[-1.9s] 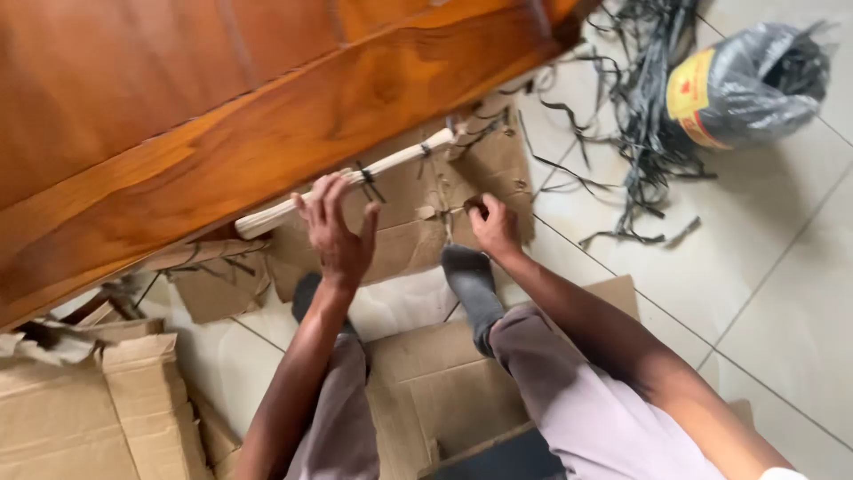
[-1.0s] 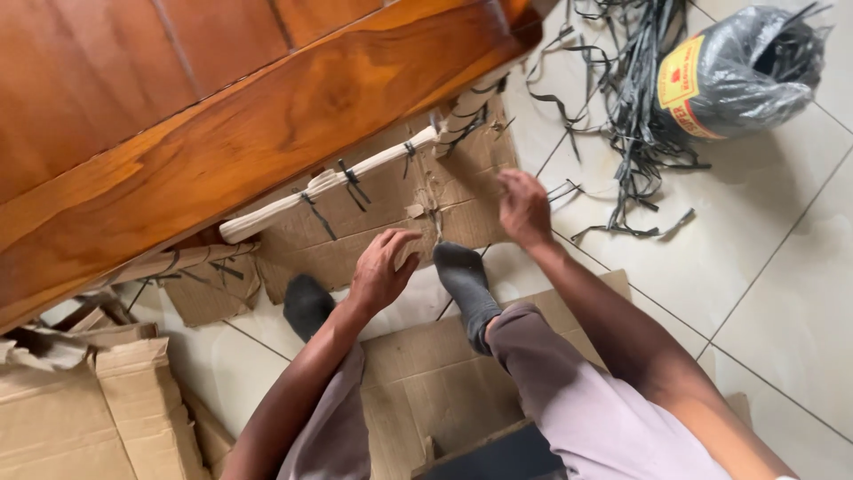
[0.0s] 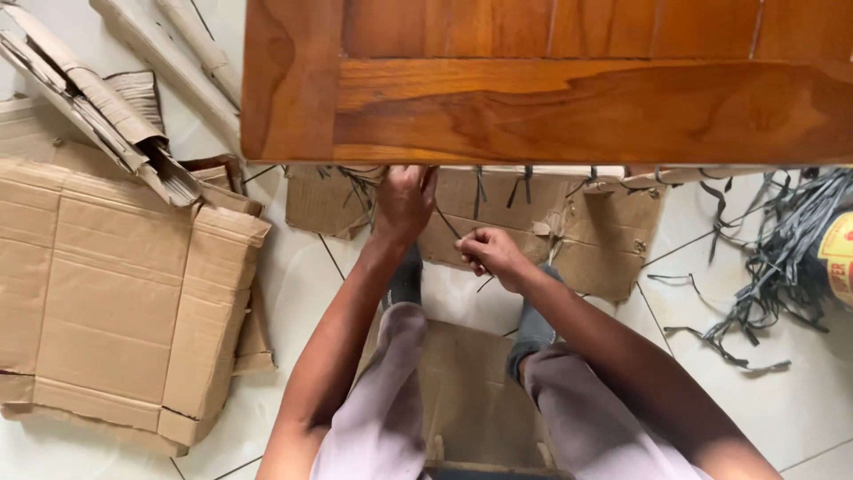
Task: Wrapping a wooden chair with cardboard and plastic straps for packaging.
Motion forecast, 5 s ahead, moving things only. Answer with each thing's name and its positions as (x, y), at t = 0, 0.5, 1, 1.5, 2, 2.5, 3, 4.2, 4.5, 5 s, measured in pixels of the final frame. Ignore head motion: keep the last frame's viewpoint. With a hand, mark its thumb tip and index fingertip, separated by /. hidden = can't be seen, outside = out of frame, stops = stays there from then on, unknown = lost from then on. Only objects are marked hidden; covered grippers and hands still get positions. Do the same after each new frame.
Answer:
short black plastic strap: (450, 229) (439, 216) (445, 209) (445, 204) (418, 171) (410, 168) hidden hidden hidden (419, 162)
left hand: (437, 168)/(434, 158) (427, 175)/(425, 174) (442, 154)/(437, 137) (432, 152)/(430, 147) (404, 166)/(403, 156) (404, 166)/(404, 157) (412, 166)/(413, 140) (424, 161)/(428, 152) (427, 153)/(418, 141) (415, 154)/(408, 147)
right hand: (459, 242)/(462, 248) (441, 218)/(441, 222) (443, 177)/(432, 185) (436, 178)/(428, 192) (421, 172)/(429, 173) (422, 161)/(421, 157) (438, 124)/(436, 124) (422, 172)/(420, 167) stops

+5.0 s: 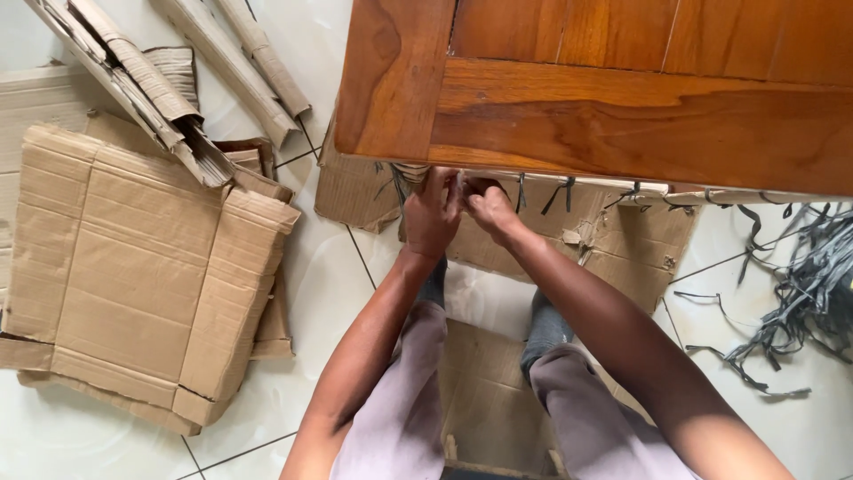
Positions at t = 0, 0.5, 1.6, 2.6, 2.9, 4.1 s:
left hand: (459, 178)/(453, 170) (454, 184)/(450, 184) (456, 191)/(451, 193) (452, 206)/(446, 210) (456, 194)/(450, 190) (465, 170)/(463, 156)
right hand: (463, 187)/(450, 183) (459, 202)/(456, 199) (464, 183)/(464, 185) (468, 153)/(469, 166) (471, 162)/(471, 172) (477, 159)/(475, 155)

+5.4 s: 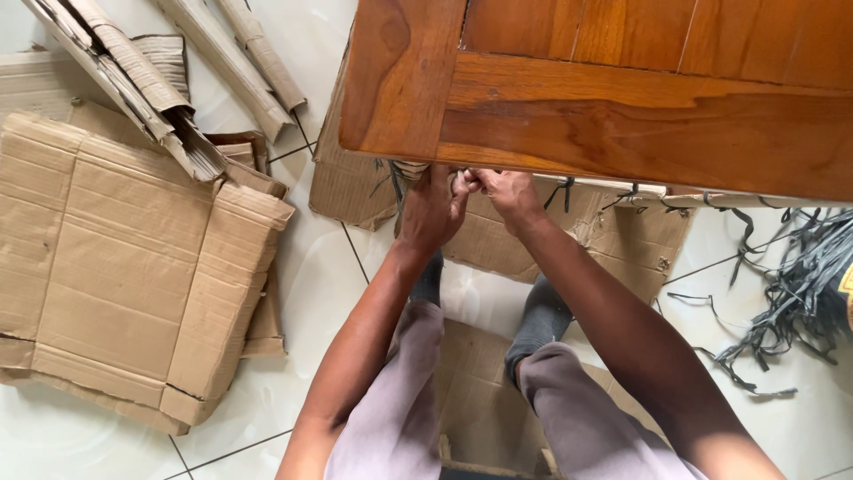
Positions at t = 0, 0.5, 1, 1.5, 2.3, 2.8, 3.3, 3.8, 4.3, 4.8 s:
short black plastic strap: (464, 175) (460, 169) (461, 168) (465, 164) (448, 167) (450, 165) (451, 165) (453, 165) (450, 166) (446, 167)
left hand: (465, 177)/(455, 156) (453, 168)/(449, 167) (449, 163)/(445, 158) (451, 178)/(452, 166) stops

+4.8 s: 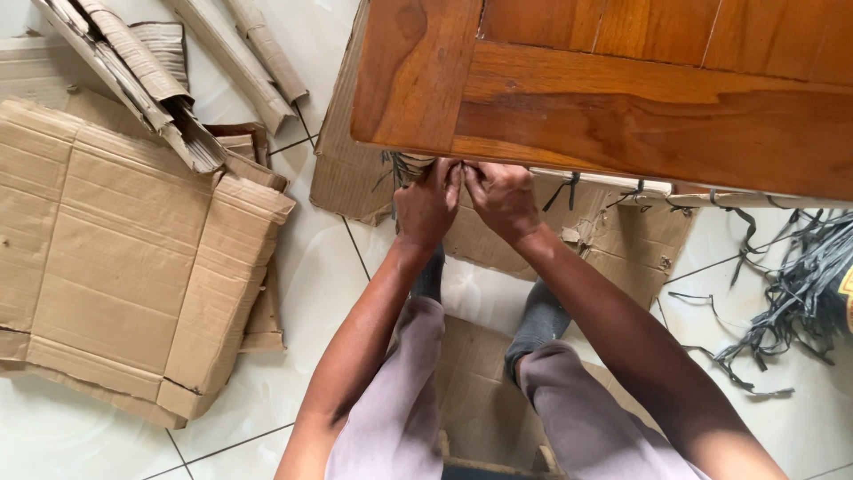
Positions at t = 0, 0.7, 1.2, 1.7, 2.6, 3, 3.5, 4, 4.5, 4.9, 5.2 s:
wooden chair: (602, 77) (602, 77) (602, 77) (602, 77) (602, 77) (602, 77) (602, 77) (602, 77) (602, 77) outside outside
left hand: (459, 168)/(457, 156) (456, 166)/(454, 154) (457, 167)/(456, 157) (456, 168)/(456, 155) (462, 168)/(459, 147) (459, 224)/(460, 190) (356, 294)/(366, 269) outside outside outside outside
right hand: (466, 167)/(468, 158) (468, 166)/(466, 152) (466, 168)/(466, 157) (471, 180)/(477, 176) (480, 229)/(481, 228) (517, 295)/(517, 288) (566, 311)/(561, 297) (670, 335)/(659, 324) unknown

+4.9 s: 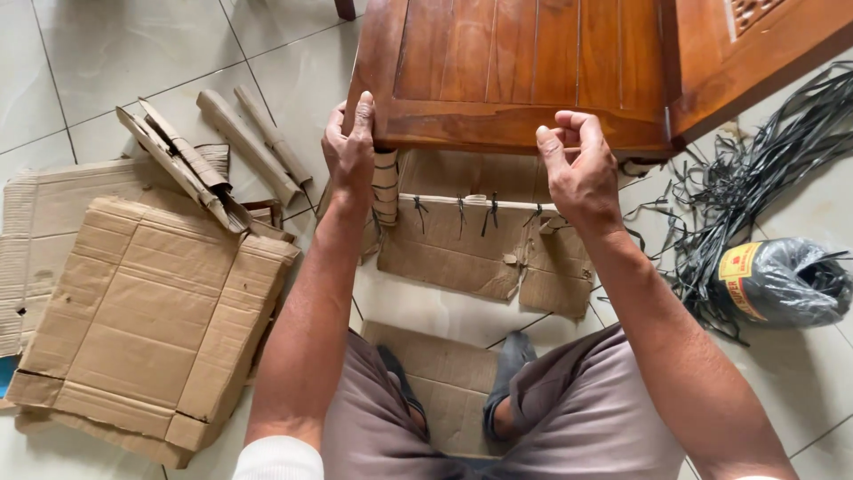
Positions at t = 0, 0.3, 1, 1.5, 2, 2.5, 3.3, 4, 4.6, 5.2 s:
wooden chair: (533, 73) (529, 77) (542, 63) (540, 70) (545, 73) (548, 53) (530, 75) (517, 69) (500, 77) (480, 79)
left hand: (363, 97)/(364, 98) (358, 101)/(373, 96) (365, 123)/(370, 103) (365, 120)/(371, 105) (360, 93)/(365, 81) (411, 96)/(414, 87) (475, 152)/(455, 141) (419, 56)/(431, 65) (429, 109)/(442, 108) (456, 171)/(441, 157)
right hand: (540, 132)/(558, 118) (537, 115)/(543, 140) (607, 160)/(613, 174) (594, 167)/(658, 153) (564, 153)/(647, 150) (613, 88)/(686, 86) (672, 90)/(698, 82) (612, 123)/(650, 111) (652, 105)/(655, 80) (644, 74)/(635, 56)

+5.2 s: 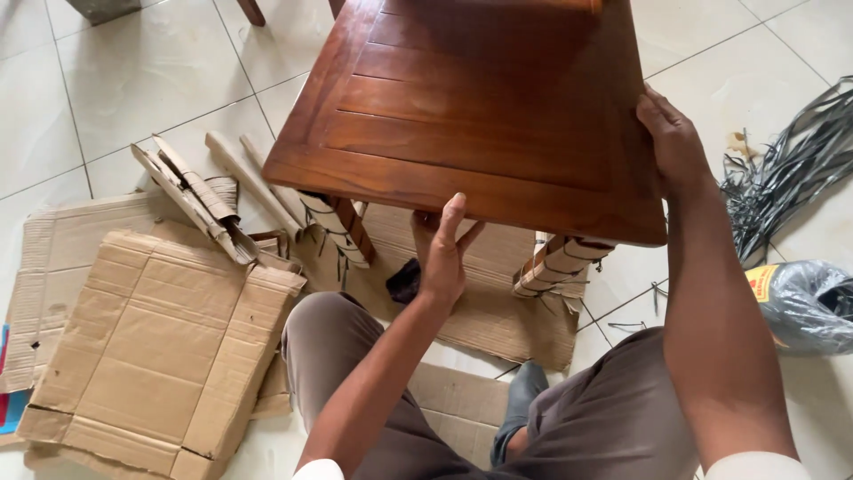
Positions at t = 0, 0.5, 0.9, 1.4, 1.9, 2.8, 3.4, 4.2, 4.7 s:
creased cardboard sheet with folded flaps: (163, 353) (163, 353) (163, 353) (163, 353) (174, 341) (148, 348) (147, 346) (131, 386) (28, 374)
left hand: (454, 207)/(440, 193) (436, 232)/(431, 222) (348, 254)/(349, 247) (201, 394)/(208, 392) (226, 438)/(225, 457) (219, 376)/(233, 373) (234, 368)/(249, 362) (137, 405)/(142, 390) (102, 401)/(70, 390)
right hand: (642, 101)/(632, 82) (582, 130)/(596, 98) (397, 238)/(383, 231) (390, 311)/(378, 301) (407, 327)/(393, 317) (413, 330)/(405, 324) (428, 330)/(422, 330) (416, 335)/(406, 331) (415, 334)/(401, 327)

